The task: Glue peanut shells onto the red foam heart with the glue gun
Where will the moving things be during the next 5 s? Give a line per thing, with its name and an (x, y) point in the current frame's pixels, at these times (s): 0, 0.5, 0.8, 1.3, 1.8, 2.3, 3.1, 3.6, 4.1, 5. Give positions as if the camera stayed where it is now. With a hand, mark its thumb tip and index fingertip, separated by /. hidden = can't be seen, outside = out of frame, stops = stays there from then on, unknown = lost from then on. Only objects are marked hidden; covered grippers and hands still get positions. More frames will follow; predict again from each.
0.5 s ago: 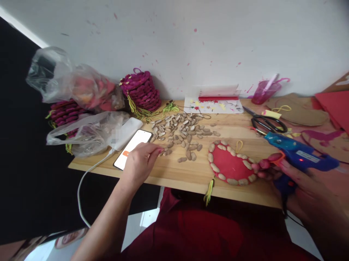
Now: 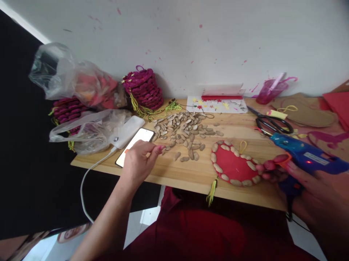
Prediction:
blue hot glue gun: (305, 156) (306, 155) (306, 155) (308, 155) (315, 156) (312, 154) (301, 177) (301, 189) (297, 189) (293, 187)
peanut shell half: hidden hidden hidden hidden (177, 156) (177, 156) (201, 151) (222, 160) stops
left hand: (162, 147)/(163, 151) (158, 145)/(159, 149) (164, 146)/(164, 150) (169, 147)/(171, 149) (171, 150)/(171, 151) (172, 153)/(173, 153) (203, 155)/(198, 153) (225, 163)/(219, 158) stops

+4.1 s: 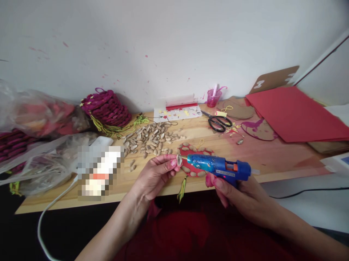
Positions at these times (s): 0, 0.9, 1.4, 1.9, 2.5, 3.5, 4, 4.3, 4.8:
blue hot glue gun: (221, 167) (221, 166) (220, 166) (224, 168) (221, 175) (222, 174) (222, 174) (230, 159) (230, 146)
peanut shell half: (179, 160) (179, 161) (179, 161) (177, 157) (177, 157) (177, 157) (177, 157) (177, 154) (187, 153)
left hand: (178, 162)/(177, 159) (178, 163)/(177, 159) (178, 162)/(176, 158) (177, 161)/(174, 157) (176, 161)/(174, 156) (177, 161)/(174, 157) (177, 161)/(174, 159) (177, 156)/(174, 153) (185, 152)/(190, 153)
right hand: (214, 178)/(217, 192) (214, 176)/(213, 188) (213, 176)/(216, 191) (216, 180)/(219, 195) (214, 186)/(220, 202) (215, 186)/(221, 200) (214, 185)/(220, 198) (219, 168)/(219, 180) (222, 151)/(216, 156)

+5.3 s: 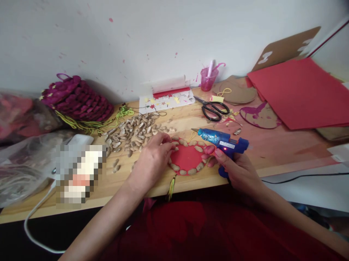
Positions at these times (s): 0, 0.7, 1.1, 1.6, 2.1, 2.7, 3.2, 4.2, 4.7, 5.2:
left hand: (175, 148)/(179, 150) (169, 146)/(175, 146) (172, 147)/(175, 149) (173, 147)/(176, 150) (166, 149)/(176, 147) (175, 162)/(178, 150) (175, 162)/(176, 153) (176, 162)/(175, 157) (175, 162)/(176, 154) (175, 162)/(177, 152)
right hand: (214, 150)/(212, 160) (214, 151)/(209, 157) (214, 151)/(208, 154) (213, 150)/(207, 153) (213, 150)/(207, 152) (211, 150)/(208, 156) (210, 150)/(209, 152) unknown

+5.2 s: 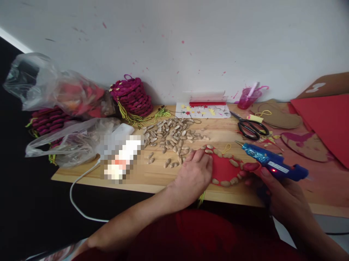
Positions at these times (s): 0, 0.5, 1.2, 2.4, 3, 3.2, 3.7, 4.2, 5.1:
blue hot glue gun: (273, 164) (275, 164) (273, 164) (274, 165) (275, 162) (276, 163) (281, 158) (279, 163) (275, 158)
left hand: (208, 169)/(211, 160) (167, 140)/(168, 143) (169, 146)/(169, 149) (178, 151)/(179, 153) (180, 151)/(180, 150) (189, 164)/(190, 165) (213, 193)/(218, 190) (168, 159)/(170, 159) (164, 162)/(167, 162)
right hand: (256, 169)/(250, 169) (257, 168)/(250, 169) (256, 169)/(247, 168) (258, 168)/(248, 167) (262, 167)/(250, 168) (261, 167)/(250, 168) (264, 162)/(257, 164) (265, 167)/(257, 168) (259, 162)/(253, 165)

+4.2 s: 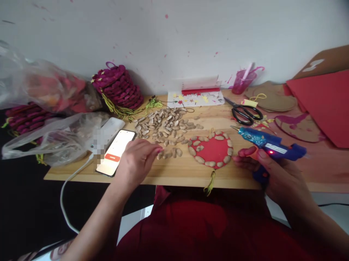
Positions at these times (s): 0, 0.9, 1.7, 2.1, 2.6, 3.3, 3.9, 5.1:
blue hot glue gun: (270, 146) (267, 141) (277, 143) (280, 142) stops
peanut shell half: hidden hidden (166, 156) (190, 153) (224, 146) stops
left hand: (160, 150)/(162, 150) (157, 153)/(160, 153) (160, 159)/(162, 158) (186, 155)/(188, 154) (222, 145)/(218, 146) (219, 138)/(212, 141) (217, 141)/(217, 142) (224, 145)/(221, 147)
right hand: (257, 151)/(249, 153) (251, 146)/(246, 150) (262, 147)/(253, 150) (266, 147)/(255, 151) stops

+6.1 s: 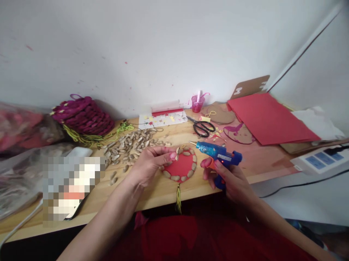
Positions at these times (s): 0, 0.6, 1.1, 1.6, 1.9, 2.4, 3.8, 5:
blue hot glue gun: (220, 154) (209, 165) (207, 166) (207, 165) (208, 164) (209, 164) (206, 174) (210, 173)
peanut shell half: (177, 154) (166, 160) (166, 161) (167, 161) (167, 161) (167, 160) stops
left hand: (178, 156)/(176, 153) (165, 161)/(165, 158) (165, 163)/(165, 158) (165, 162)/(165, 158) (165, 162)/(165, 158) (166, 162)/(166, 158) stops
right hand: (214, 161)/(206, 166) (200, 177)/(200, 189) (199, 179)/(199, 189) (200, 177)/(200, 187) (200, 176)/(201, 188) (200, 176)/(201, 189) (198, 186)/(200, 198) (201, 183)/(203, 193)

